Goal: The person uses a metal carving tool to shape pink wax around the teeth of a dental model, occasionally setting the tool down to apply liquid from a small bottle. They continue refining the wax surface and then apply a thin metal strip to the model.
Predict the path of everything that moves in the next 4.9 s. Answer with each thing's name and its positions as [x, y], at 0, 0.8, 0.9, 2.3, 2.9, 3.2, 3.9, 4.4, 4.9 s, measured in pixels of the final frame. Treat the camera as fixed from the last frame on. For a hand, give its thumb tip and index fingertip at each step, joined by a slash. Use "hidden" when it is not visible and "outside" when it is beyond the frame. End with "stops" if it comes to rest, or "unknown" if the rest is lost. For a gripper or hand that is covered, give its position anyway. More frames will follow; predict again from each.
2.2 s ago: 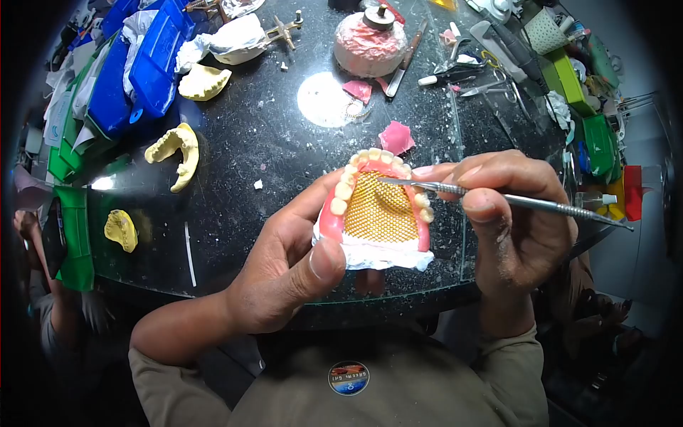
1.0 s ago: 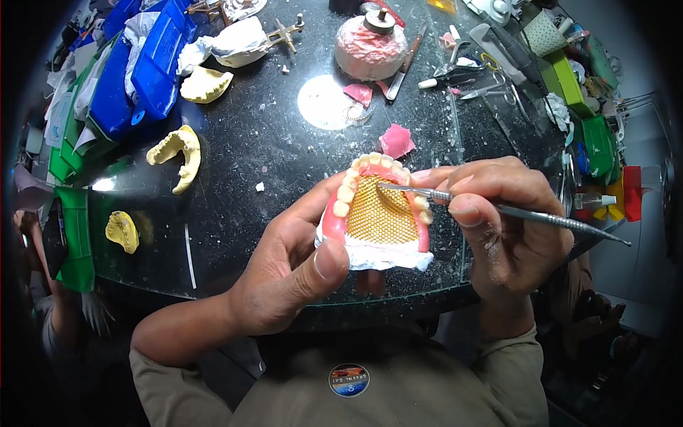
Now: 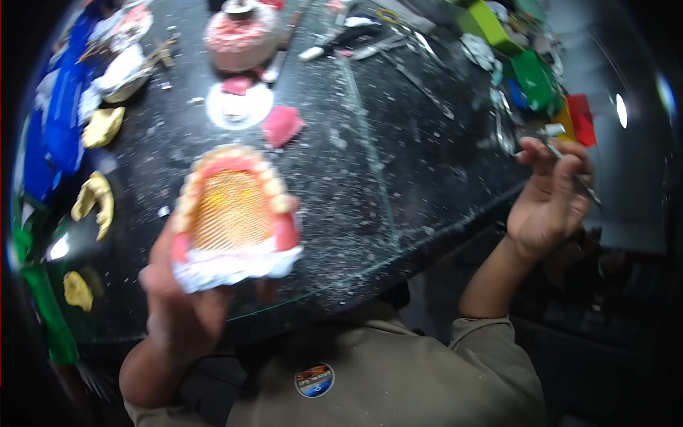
denture model with pink wax and gold mesh: [233, 217] [231, 222] [231, 222] [221, 224] [223, 225] [225, 224] [223, 226] [227, 222] [248, 226]
metal wax carving tool: [569, 171] [502, 208] [502, 208] [347, 150] [348, 156] [348, 156] [349, 160] [449, 115] [507, 210]
left hand: [137, 259]/[231, 169] [142, 261]/[215, 168] [140, 264]/[212, 170] [117, 276]/[244, 170] [110, 292]/[243, 173] [117, 292]/[243, 175] [115, 289]/[245, 175] [120, 286]/[240, 176] [156, 271]/[235, 177]
right hand: [573, 164]/[565, 142] [494, 200]/[493, 194] [493, 200]/[493, 194] [313, 153]/[324, 135] [306, 166]/[322, 140] [305, 163]/[323, 141] [309, 162]/[321, 141] [535, 136]/[458, 87] [503, 201]/[499, 197]

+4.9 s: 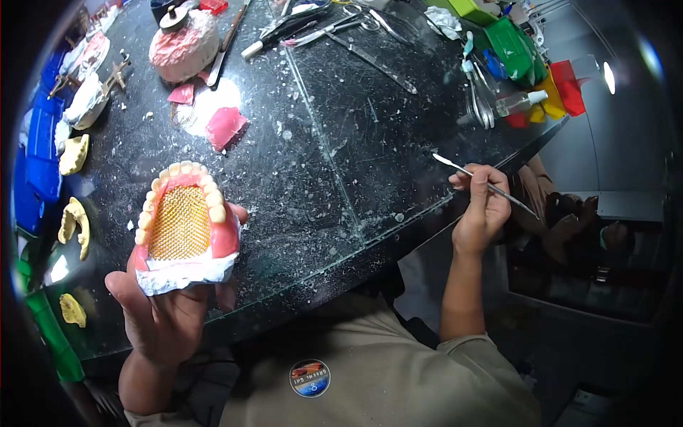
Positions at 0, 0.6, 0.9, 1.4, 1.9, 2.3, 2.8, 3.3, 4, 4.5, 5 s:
denture model with pink wax and gold mesh: [184, 227] [181, 225] [175, 224] [142, 230] [163, 225] [147, 230] [148, 232] [154, 232] [175, 229] [183, 227] [146, 229]
metal wax carving tool: [487, 184] [481, 182] [483, 178] [153, 132] [200, 150] [205, 155] [200, 160] [253, 104] [484, 181] [480, 180] [207, 118]
left hand: [100, 275]/[176, 181] [94, 265]/[176, 179] [88, 283]/[193, 185] [67, 291]/[178, 177] [96, 237]/[181, 179] [58, 280]/[185, 181] [57, 286]/[184, 182] [65, 285]/[179, 185] [89, 269]/[166, 177] [90, 268]/[184, 180] [57, 287]/[184, 180]
right hand: [481, 173]/[476, 170] [473, 171]/[469, 168] [482, 170]/[472, 165] [105, 164]/[182, 99] [167, 189]/[205, 139] [172, 196]/[207, 144] [168, 200]/[204, 147] [269, 83]/[259, 70] [474, 172]/[471, 168] [474, 168]/[468, 167] [166, 116]/[229, 86]

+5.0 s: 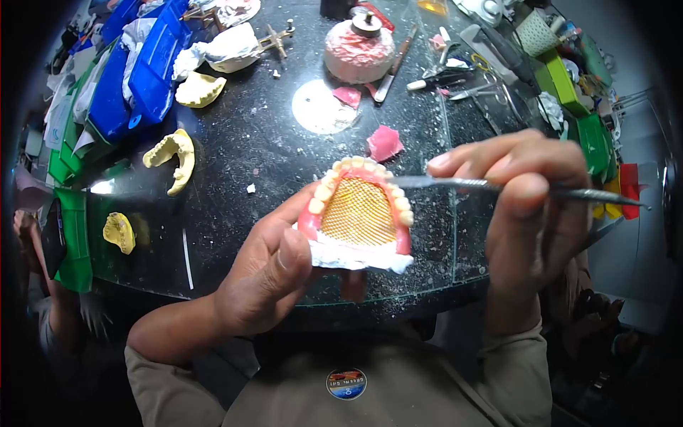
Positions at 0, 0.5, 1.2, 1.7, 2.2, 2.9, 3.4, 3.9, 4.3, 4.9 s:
metal wax carving tool: [520, 189] [489, 200] [486, 202] [484, 202] [483, 202] [479, 200] [486, 195] [494, 194] [497, 195] [552, 257]
left hand: [280, 240]/[357, 179] [297, 236]/[358, 180] [296, 240]/[358, 181] [290, 239]/[357, 184] [289, 239]/[358, 184] [290, 238]/[354, 184] [284, 237]/[359, 180] [285, 236]/[357, 180] [285, 236]/[356, 180] [263, 213]/[335, 175]
right hand: [545, 198]/[508, 164] [477, 211]/[466, 183] [467, 210]/[458, 186] [465, 212]/[457, 185] [468, 212]/[456, 184] [463, 211]/[452, 183] [487, 205]/[471, 180] [505, 200]/[484, 174] [506, 202]/[485, 172] [555, 247]/[548, 243]

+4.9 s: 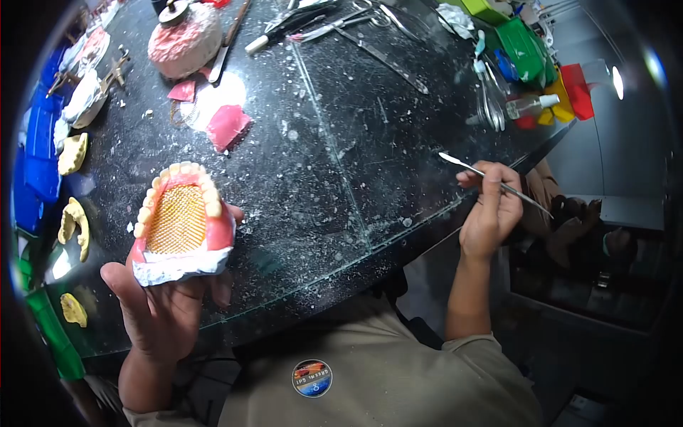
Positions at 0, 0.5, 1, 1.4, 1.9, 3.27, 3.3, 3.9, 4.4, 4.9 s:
denture model with pink wax and gold mesh: [181, 223] [179, 225] [169, 225] [147, 240] [153, 239] [151, 240] [151, 240] [175, 236] [182, 226] [169, 236]
metal wax carving tool: [497, 183] [495, 184] [419, 147] [189, 146] [205, 155] [206, 157] [207, 157] [499, 165] [495, 189] [486, 172]
left hand: [82, 274]/[179, 185] [87, 260]/[177, 178] [83, 277]/[189, 181] [60, 299]/[184, 180] [60, 304]/[188, 185] [59, 304]/[188, 183] [60, 304]/[188, 184] [76, 287]/[184, 183] [89, 261]/[179, 182] [83, 296]/[193, 185]
right hand: [497, 171]/[487, 168] [492, 170]/[484, 169] [514, 144]/[423, 117] [165, 137]/[193, 130] [176, 173]/[204, 137] [176, 178]/[205, 140] [178, 178]/[205, 140] [509, 158]/[496, 153] [490, 177]/[481, 173] [500, 167]/[484, 162]

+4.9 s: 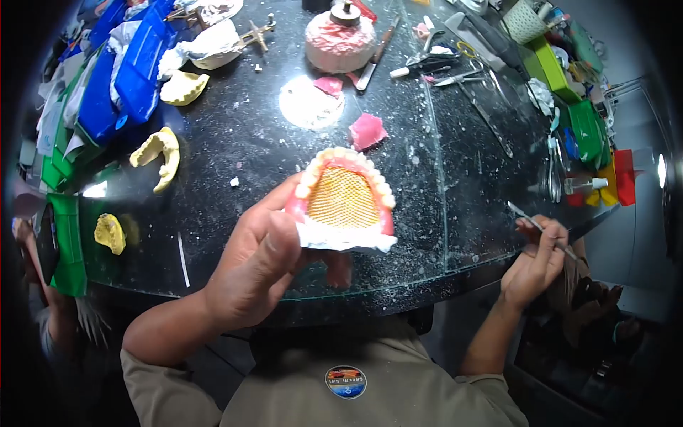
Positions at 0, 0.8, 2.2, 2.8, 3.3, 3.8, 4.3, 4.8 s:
denture model with pink wax and gold mesh: [341, 201] [333, 201] [333, 201] [332, 197] [332, 198] [332, 197] stops
metal wax carving tool: [544, 231] [462, 156] [461, 160] [479, 156] [476, 159] [473, 166] [484, 180] [491, 187]
left hand: [261, 216]/[340, 169] [243, 213]/[338, 168] [239, 213]/[336, 170] [245, 213]/[338, 165] [246, 217]/[339, 166] [244, 213]/[337, 165] [254, 214]/[336, 168] [236, 205]/[339, 162]
right hand: [555, 229]/[544, 223] [457, 152]/[435, 146] [458, 156]/[436, 146] [510, 153]/[469, 142] [511, 156]/[465, 141] [496, 162]/[461, 148] [539, 184]/[483, 156] [553, 202]/[494, 161]

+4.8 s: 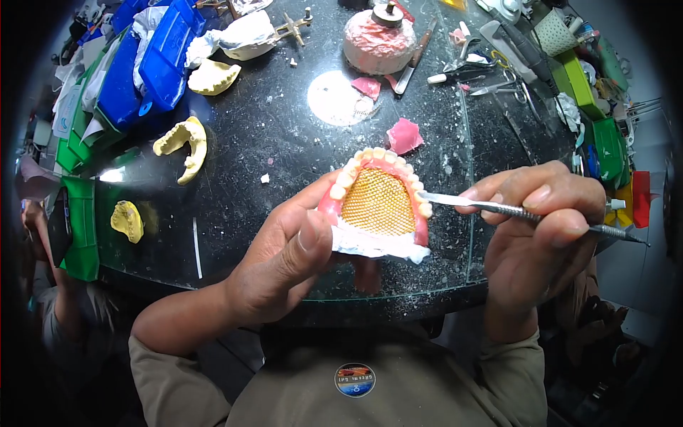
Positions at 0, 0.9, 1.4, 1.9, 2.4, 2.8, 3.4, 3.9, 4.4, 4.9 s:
denture model with pink wax and gold mesh: [376, 205] [375, 204] [376, 205] [374, 206] [373, 208] [374, 213] [378, 215] [386, 222] [382, 231] [375, 224]
metal wax carving tool: [535, 217] [543, 225] [544, 231] [541, 230] [611, 249] [568, 265] [562, 266] [562, 264] [563, 215] [506, 196]
left hand: [299, 223]/[378, 169] [299, 226]/[376, 162] [303, 227]/[377, 165] [295, 226]/[371, 164] [274, 205]/[364, 157] [289, 214]/[368, 163] [264, 221]/[374, 175] [307, 224]/[379, 176] [290, 233]/[393, 178] [266, 216]/[386, 181]
right hand: [589, 239]/[538, 190] [598, 264]/[547, 201] [596, 285]/[551, 215] [596, 283]/[551, 213] [620, 250]/[609, 233] [567, 252]/[561, 251] [564, 255]/[557, 250] [565, 255]/[556, 249] [613, 230]/[565, 197] [516, 203]/[486, 178]

